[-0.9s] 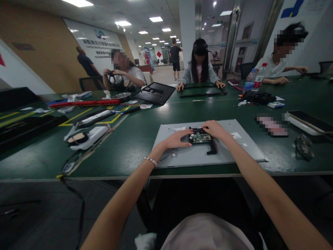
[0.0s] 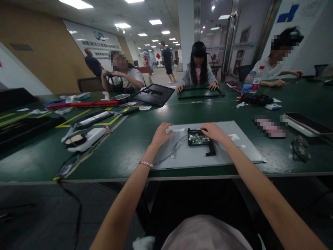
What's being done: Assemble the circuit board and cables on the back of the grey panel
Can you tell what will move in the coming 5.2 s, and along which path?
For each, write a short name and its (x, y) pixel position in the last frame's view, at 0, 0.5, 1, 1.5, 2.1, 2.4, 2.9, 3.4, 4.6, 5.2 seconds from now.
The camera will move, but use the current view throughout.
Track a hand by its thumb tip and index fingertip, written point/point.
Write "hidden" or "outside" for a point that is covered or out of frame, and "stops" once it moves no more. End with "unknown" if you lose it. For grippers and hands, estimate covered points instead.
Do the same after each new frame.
white tape strip: (176, 130) (177, 130) (178, 130) (181, 142) (179, 145) (178, 146) (178, 147) (177, 148) (173, 145) (179, 148)
grey cable bundle: (173, 150) (173, 150) (173, 150) (173, 150) (173, 150) (170, 154) (171, 154) (152, 163) stops
left hand: (171, 131)/(174, 127) (173, 133)/(175, 126) (172, 127)/(173, 126) (178, 139)/(180, 131) (177, 144)/(177, 142) (178, 146)/(177, 143) (177, 148)/(177, 144) (176, 146)/(176, 142) (177, 152)/(182, 150) (180, 151)/(180, 148)
right hand: (202, 131)/(200, 131) (203, 130)/(200, 127) (202, 128)/(197, 124) (190, 145)/(180, 140) (186, 152)/(181, 150) (185, 152)/(180, 152) (183, 151)/(183, 154) (183, 152)/(181, 154) (184, 153)/(183, 157) (185, 151)/(187, 155)

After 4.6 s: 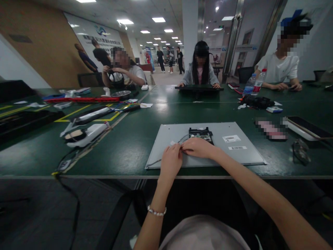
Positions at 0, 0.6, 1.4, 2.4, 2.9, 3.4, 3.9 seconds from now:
grey metal panel: (204, 145) (204, 145) (204, 145) (193, 143) (169, 139) (158, 136) (152, 136)
white tape strip: (175, 144) (181, 146) (183, 146) (145, 117) stops
left hand: (179, 151)/(183, 149) (181, 150)/(181, 147) (185, 151)/(181, 143) (177, 148)/(174, 138) (179, 149)/(177, 141) (181, 150)/(179, 142) (173, 146)/(169, 136)
right hand: (185, 152)/(184, 156) (186, 151)/(188, 155) (203, 129)/(200, 132) (226, 145)/(221, 135) (199, 140)/(197, 132) (185, 138)/(185, 130) (179, 138)/(180, 131)

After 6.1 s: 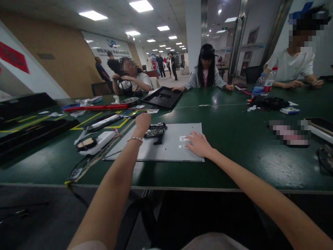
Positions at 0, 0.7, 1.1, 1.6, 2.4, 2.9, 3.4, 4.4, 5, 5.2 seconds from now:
grey metal panel: (161, 142) (162, 142) (164, 143) (174, 144) (195, 146) (210, 148) stops
circuit board in black bracket: (156, 131) (156, 131) (156, 131) (156, 131) (156, 131) (156, 131) (156, 131) (207, 139) (207, 140) (209, 141)
left hand: (149, 117)/(148, 119) (136, 130)/(133, 127) (135, 135)/(131, 134) (138, 131)/(135, 135) (160, 133)/(156, 135) (169, 135)/(165, 140) (168, 133)/(165, 137) (181, 136)/(182, 130) stops
right hand: (187, 144)/(187, 137) (188, 145)/(188, 137) (193, 145)/(192, 137) (213, 122)/(214, 119) (224, 125)/(229, 121) (228, 130)/(234, 124) (211, 131)/(209, 123) (211, 144)/(211, 139) (213, 148)/(207, 135) (215, 148)/(209, 136)

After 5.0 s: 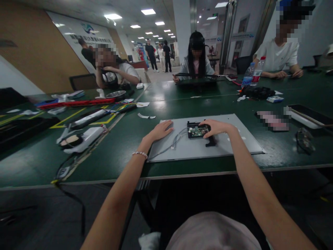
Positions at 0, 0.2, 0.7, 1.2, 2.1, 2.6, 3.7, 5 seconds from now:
white tape strip: (146, 117) (146, 117) (146, 117) (146, 116) (151, 117) (162, 116) (194, 123) hidden
left hand: (173, 129)/(173, 122) (173, 129)/(173, 122) (172, 128)/(173, 123) (156, 117)/(151, 115) (148, 117)/(150, 117) (160, 114)/(161, 113) (194, 123)/(195, 122) (182, 117)/(183, 117)
right hand: (204, 138)/(198, 126) (206, 138)/(200, 127) (204, 125)/(201, 119) (207, 121)/(205, 117) (207, 121)/(204, 119) (207, 119)/(205, 115) (199, 125)/(195, 127) (203, 123)/(200, 124)

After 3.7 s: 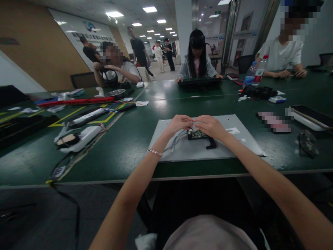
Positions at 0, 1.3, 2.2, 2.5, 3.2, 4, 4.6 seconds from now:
white tape strip: (191, 125) hidden (184, 121) (185, 123) (177, 131) (178, 141) (178, 142)
left hand: (193, 124)/(193, 122) (180, 117)/(181, 117) (182, 122)/(188, 112) (186, 124)/(190, 116) (173, 123)/(177, 123) (176, 142)/(176, 141) (178, 144)/(175, 140)
right hand: (198, 126)/(194, 128) (203, 124)/(199, 125) (189, 124)/(185, 110) (191, 121)/(186, 111) (185, 136)/(180, 138) (184, 144)/(180, 147) (220, 121)/(215, 118)

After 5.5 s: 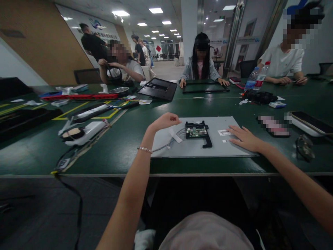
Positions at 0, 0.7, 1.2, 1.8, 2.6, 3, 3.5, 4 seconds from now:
grey metal panel: (199, 137) (185, 135) (170, 133) (155, 130) (152, 130) stops
circuit board in black bracket: (196, 131) (196, 131) (196, 131) (196, 131) (154, 122) (149, 116) (156, 118) (156, 118)
left hand: (181, 123)/(176, 126) (179, 117)/(177, 121) (181, 120)/(180, 123) (182, 123)/(181, 124) (161, 126)/(157, 124) (154, 118)/(151, 118) (139, 125)/(136, 124) (131, 113)/(134, 112)
right hand: (231, 140)/(227, 131) (214, 138)/(212, 129) (196, 135)/(197, 127) (180, 133)/(184, 126) unknown

